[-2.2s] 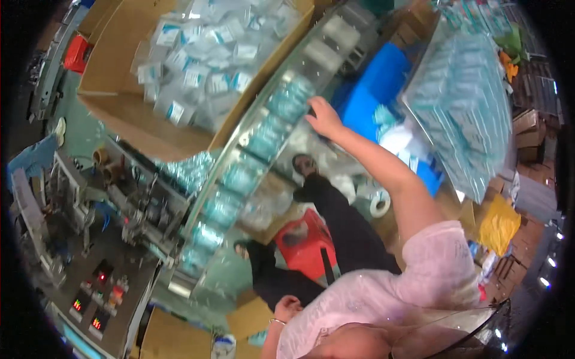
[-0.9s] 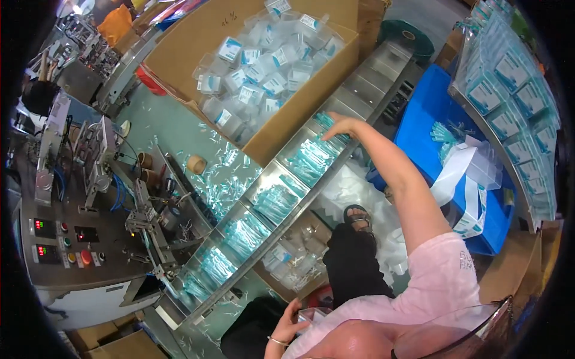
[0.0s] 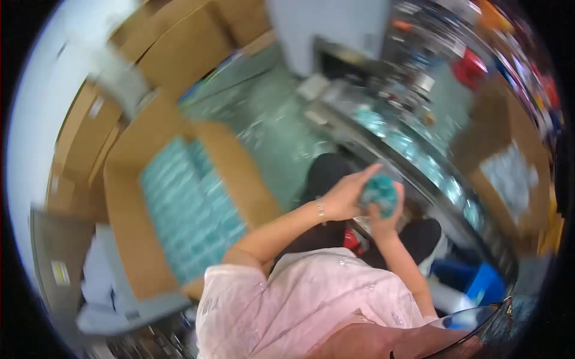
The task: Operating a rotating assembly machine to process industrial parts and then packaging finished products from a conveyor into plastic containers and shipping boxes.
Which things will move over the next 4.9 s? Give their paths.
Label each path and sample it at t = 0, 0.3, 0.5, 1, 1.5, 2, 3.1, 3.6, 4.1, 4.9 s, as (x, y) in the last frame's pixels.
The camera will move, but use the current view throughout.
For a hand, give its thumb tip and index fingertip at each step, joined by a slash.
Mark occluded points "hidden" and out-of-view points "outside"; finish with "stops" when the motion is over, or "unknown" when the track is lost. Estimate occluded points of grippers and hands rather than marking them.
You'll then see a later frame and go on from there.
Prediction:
clear plastic lidded container: (381, 187) (324, 184) (306, 177) (300, 189) (304, 203) (302, 199) (307, 202) (294, 199) hidden hidden
bunch of teal wrapped floss picks: (379, 194) (320, 199) (312, 198) (294, 196) (304, 205) (309, 207) (307, 204) (294, 201) hidden hidden
bunch of teal wrapped floss picks: (473, 214) (473, 214) (473, 214) (473, 214) (473, 214) (473, 214) (473, 214) (473, 214) (473, 214) (459, 208)
left hand: (367, 209)/(379, 166) (325, 205)/(322, 180) (317, 199)/(304, 168) (304, 205)/(279, 164) (298, 217)/(310, 180) (297, 224)/(306, 172) (300, 224)/(305, 178) (285, 196)/(280, 172) (196, 181)/(197, 164) (375, 198)/(374, 188)
right hand: (365, 202)/(383, 183) (326, 208)/(336, 172) (303, 211)/(296, 181) (308, 205)/(299, 181) (315, 203)/(324, 171) (323, 211)/(308, 207) (311, 212)/(318, 170) (301, 215)/(306, 179) (416, 206)/(427, 192) (457, 209)/(469, 217)

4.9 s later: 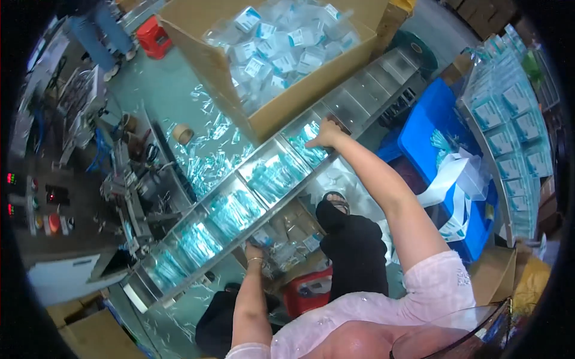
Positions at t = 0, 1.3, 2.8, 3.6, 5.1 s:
clear plastic lidded container: (261, 241) (280, 265) hidden (242, 347) hidden
bunch of teal wrapped floss picks: (310, 144) (283, 236) hidden hidden hidden
bunch of teal wrapped floss picks: (274, 178) hidden hidden hidden (259, 180)
left hand: (264, 241)/(253, 236) (283, 286)/(262, 252) (260, 292)/(249, 275) (243, 350)/(220, 342) (274, 281)/(268, 272)
right hand: (310, 144)/(328, 120) (285, 253)/(271, 222) (242, 347)/(218, 332) (257, 350)/(235, 343) (262, 180)/(274, 149)

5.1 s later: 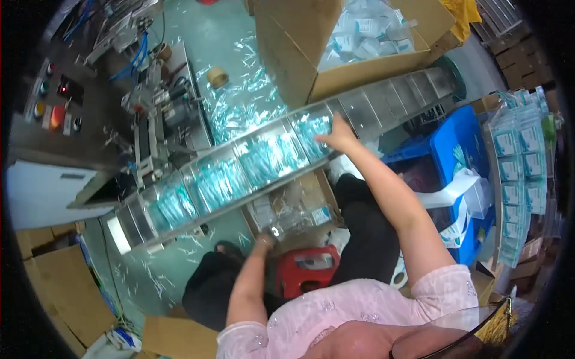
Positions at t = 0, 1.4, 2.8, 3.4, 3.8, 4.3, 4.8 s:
clear plastic lidded container: (272, 229) (284, 250) (219, 317) (232, 321) (233, 325) (210, 316) hidden
bunch of teal wrapped floss picks: (312, 135) (321, 174) (227, 325) (234, 323) (233, 326) (210, 316) hidden
left hand: (272, 245)/(269, 235) (286, 264)/(267, 229) (241, 319)/(197, 307) (246, 332)/(216, 325) (240, 331)/(209, 318) (193, 328)/(178, 316) (169, 346)/(154, 339)
right hand: (315, 136)/(334, 114) (325, 177)/(317, 156) (248, 329)/(217, 330) (242, 315)/(229, 303) (249, 326)/(218, 312) (252, 306)/(224, 299) (307, 228)/(299, 214)

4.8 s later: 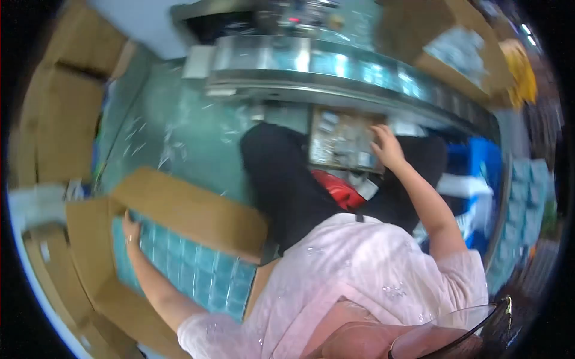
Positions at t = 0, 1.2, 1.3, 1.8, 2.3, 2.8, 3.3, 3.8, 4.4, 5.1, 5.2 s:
clear plastic lidded container: hidden hidden hidden (347, 142) (360, 178) (365, 183) (348, 174) (369, 144) (342, 142) (281, 166) (288, 171)
bunch of teal wrapped floss picks: (409, 85) (404, 99) (399, 99) (392, 99) (384, 82) (385, 79) (389, 101) (407, 89) (329, 152) (280, 164) (283, 165)
left hand: (138, 219)/(127, 204) (350, 152)/(350, 146) (348, 150)/(347, 147) (346, 157)/(347, 151) (360, 184)/(364, 162) (361, 201)/(363, 154) (350, 184)/(342, 154) (367, 165)/(365, 124) (345, 169)/(347, 139) (291, 187)/(254, 148) (289, 187)/(257, 159)
right hand: (377, 145)/(378, 129) (419, 100)/(432, 96) (410, 99)/(427, 97) (399, 91)/(412, 93) (396, 75)/(405, 81) (391, 82)/(406, 80) (405, 107)/(396, 95) (426, 92)/(422, 78) (356, 177)/(369, 125) (306, 176)/(292, 154) (311, 168)/(309, 128)

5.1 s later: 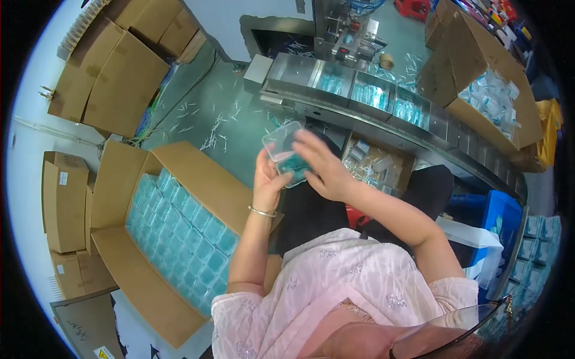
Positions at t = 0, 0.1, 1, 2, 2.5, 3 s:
clear plastic lidded container: (289, 160) (294, 166) (248, 169) hidden hidden hidden
clear plastic lidded container: hidden hidden hidden (380, 170) (377, 164) (365, 153)
bunch of teal wrapped floss picks: (293, 166) (295, 168) (248, 169) hidden hidden hidden
bunch of teal wrapped floss picks: (409, 111) (409, 111) (409, 111) (409, 111) (409, 111) (395, 117)
left hand: (294, 180)/(272, 143) (293, 181)/(272, 153) (235, 172)/(218, 156) (189, 154)/(180, 142) (365, 156)/(358, 143) (371, 160)/(367, 136)
right hand: (309, 174)/(298, 149) (313, 167)/(316, 130) (324, 182)/(319, 153) (380, 177)/(388, 168) (381, 155)/(376, 161) (394, 116)/(418, 119)

